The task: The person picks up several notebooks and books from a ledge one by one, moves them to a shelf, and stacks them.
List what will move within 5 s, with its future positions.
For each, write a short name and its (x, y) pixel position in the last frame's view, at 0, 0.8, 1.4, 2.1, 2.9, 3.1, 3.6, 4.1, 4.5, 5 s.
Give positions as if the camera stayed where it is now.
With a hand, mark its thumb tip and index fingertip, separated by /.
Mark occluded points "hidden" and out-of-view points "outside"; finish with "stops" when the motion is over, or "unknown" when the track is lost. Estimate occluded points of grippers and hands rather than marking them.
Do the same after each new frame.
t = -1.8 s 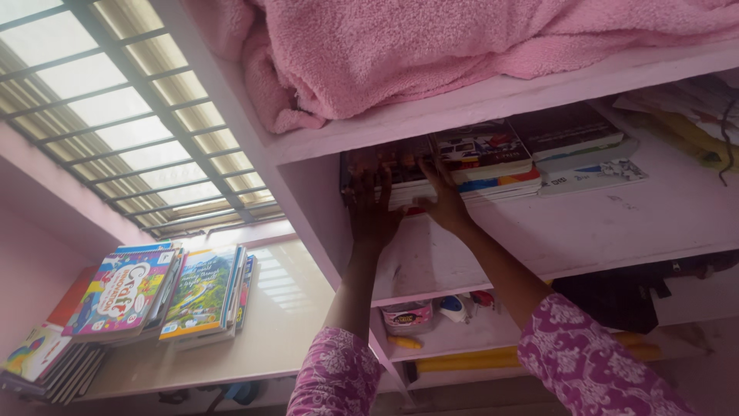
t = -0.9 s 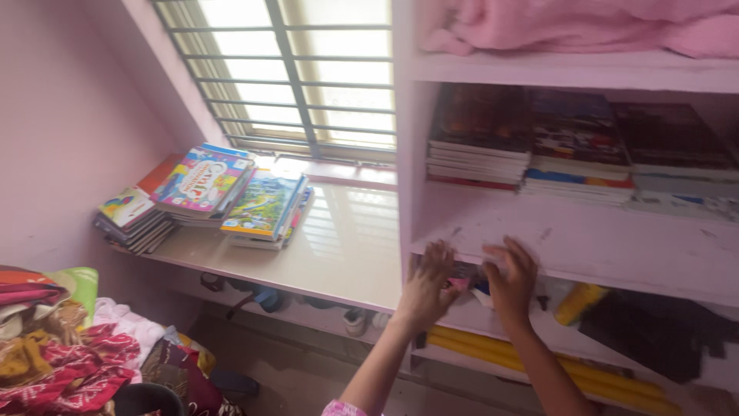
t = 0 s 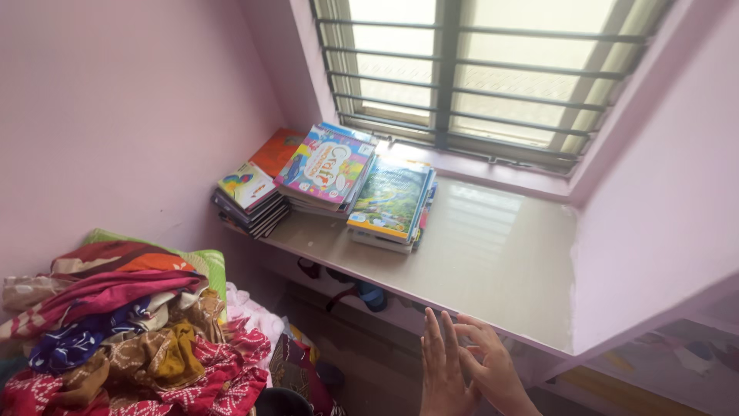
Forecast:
orange-edged notebook with train cover: (390, 199) (390, 199) (401, 194) (418, 192) (461, 199) (493, 218) (609, 327) outside outside outside
left hand: (490, 367)/(442, 314) (404, 262)/(386, 240) (393, 220)/(375, 206) (390, 199)/(397, 203) (428, 193)/(437, 184) (452, 216)/(461, 205) (548, 303)/(562, 287) outside/(653, 409) outside/(735, 408) outside
right hand: (459, 348)/(453, 327) (417, 238)/(423, 227) (420, 237)/(431, 233) (443, 213)/(454, 214) (480, 267)/(515, 275) (507, 296)/(544, 303) outside outside outside outside

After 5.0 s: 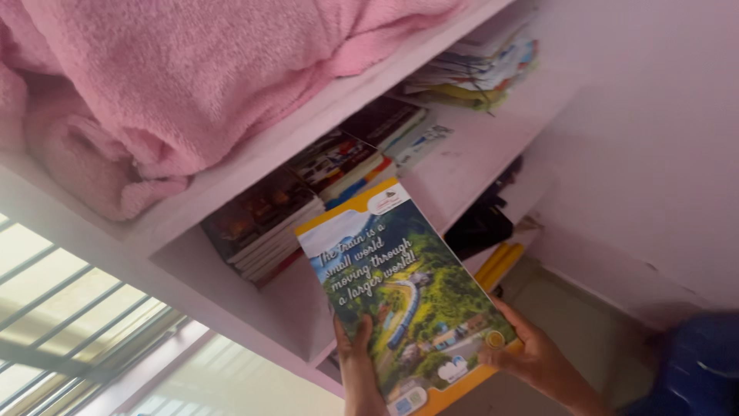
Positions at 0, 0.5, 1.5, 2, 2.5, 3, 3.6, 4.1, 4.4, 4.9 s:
orange-edged notebook with train cover: (406, 300) (342, 234) (275, 222) (254, 226) stops
left hand: (365, 314)/(337, 310) (291, 273)/(263, 268) (304, 238)/(274, 218) (323, 261)/(282, 247) (375, 320)/(332, 307) outside outside outside outside outside
right hand: (486, 349)/(488, 302) (403, 267)/(396, 220) (299, 226)/(292, 197) (319, 243)/(310, 202) (344, 273)/(335, 247) (375, 352)/(366, 353) outside outside outside outside

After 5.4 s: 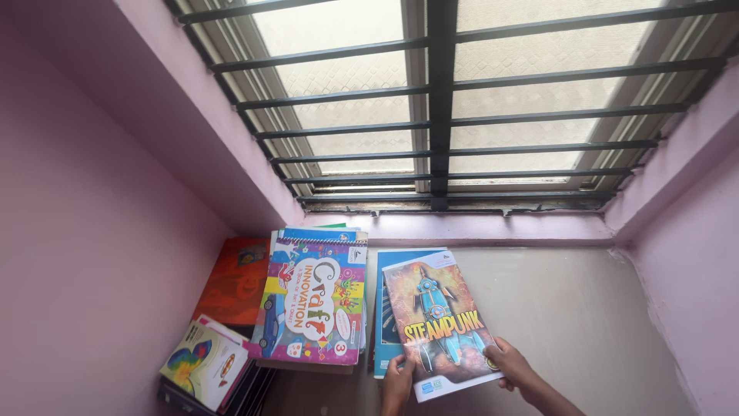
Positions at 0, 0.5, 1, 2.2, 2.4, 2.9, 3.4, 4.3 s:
Steampunk rocket notebook: (441, 324) (461, 315) (542, 353) outside outside outside outside outside
left hand: (414, 355)/(405, 354) (423, 334)/(424, 319) (472, 380)/(473, 342) outside outside outside outside outside
right hand: (487, 350)/(483, 350) (506, 355)/(503, 344) outside/(610, 383) outside outside outside outside outside

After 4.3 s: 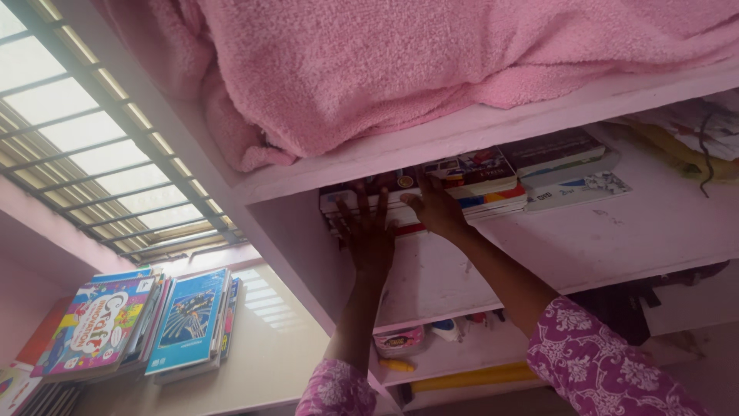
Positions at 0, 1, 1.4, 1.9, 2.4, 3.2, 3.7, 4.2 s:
blue notebook with skydiver cover: (189, 320) (189, 320) (189, 320) (189, 320) (189, 320) (168, 299) (187, 300) (150, 298)
left hand: (398, 221)/(383, 187) (431, 299)/(396, 265) (372, 406)/(344, 366) outside outside (191, 335)/(172, 333) (204, 332)/(213, 336) (171, 322)/(187, 312)
right hand: (404, 197)/(421, 166) (413, 279)/(406, 237) (416, 344)/(412, 323) (282, 402)/(274, 397) (251, 370)/(245, 368) (226, 328)/(244, 307) (243, 317)/(255, 324) (216, 318)/(236, 319)

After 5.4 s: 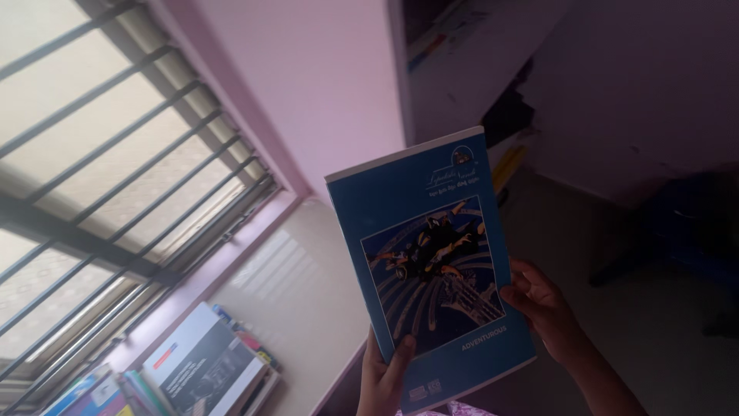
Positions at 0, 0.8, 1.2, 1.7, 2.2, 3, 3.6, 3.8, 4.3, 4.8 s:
blue notebook with skydiver cover: (430, 275) (528, 174) (496, 98) (433, 65) (369, 60) (351, 70) (337, 62) (337, 62) (337, 62) hidden
left hand: (407, 336)/(396, 308) (492, 209)/(473, 197) (470, 141)/(446, 143) (415, 113)/(376, 121) (408, 84)/(381, 63) (388, 111)/(361, 77) (434, 155)/(405, 142) (451, 160)/(418, 144) (464, 235)/(447, 207) (401, 406)/(387, 393)
right hand: (504, 285)/(495, 261) (599, 210)/(579, 199) (570, 147)/(556, 110) (490, 94)/(476, 61) (392, 72)/(385, 46) (387, 95)/(365, 72) (422, 140)/(407, 106) (433, 145)/(418, 116) (424, 211)/(416, 170) (384, 313)/(362, 294)

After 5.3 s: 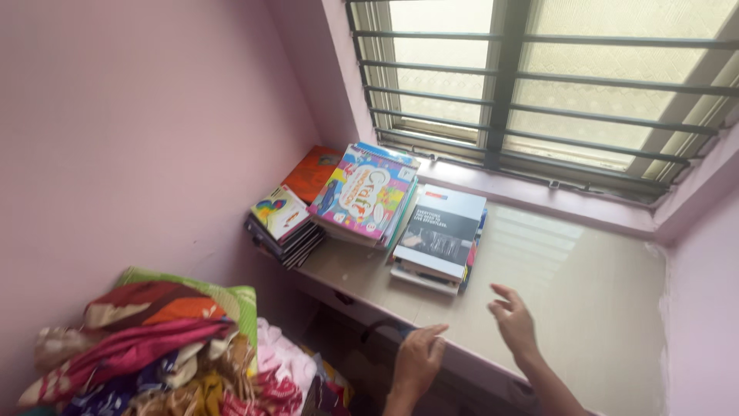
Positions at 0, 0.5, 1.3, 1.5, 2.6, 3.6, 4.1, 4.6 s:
black and white 'Live Effortless' book: (441, 229) (441, 229) (449, 233) (451, 236) (474, 234) (687, 410) outside outside
left hand: (442, 340)/(444, 326) (444, 264)/(445, 261) (434, 248)/(408, 228) (432, 247)/(412, 237) (442, 229)/(452, 218) (604, 367)/(615, 329) outside outside
right hand: (491, 302)/(492, 282) (468, 271)/(475, 259) (477, 263)/(476, 267) (481, 270)/(479, 272) (503, 260)/(546, 280) outside outside outside

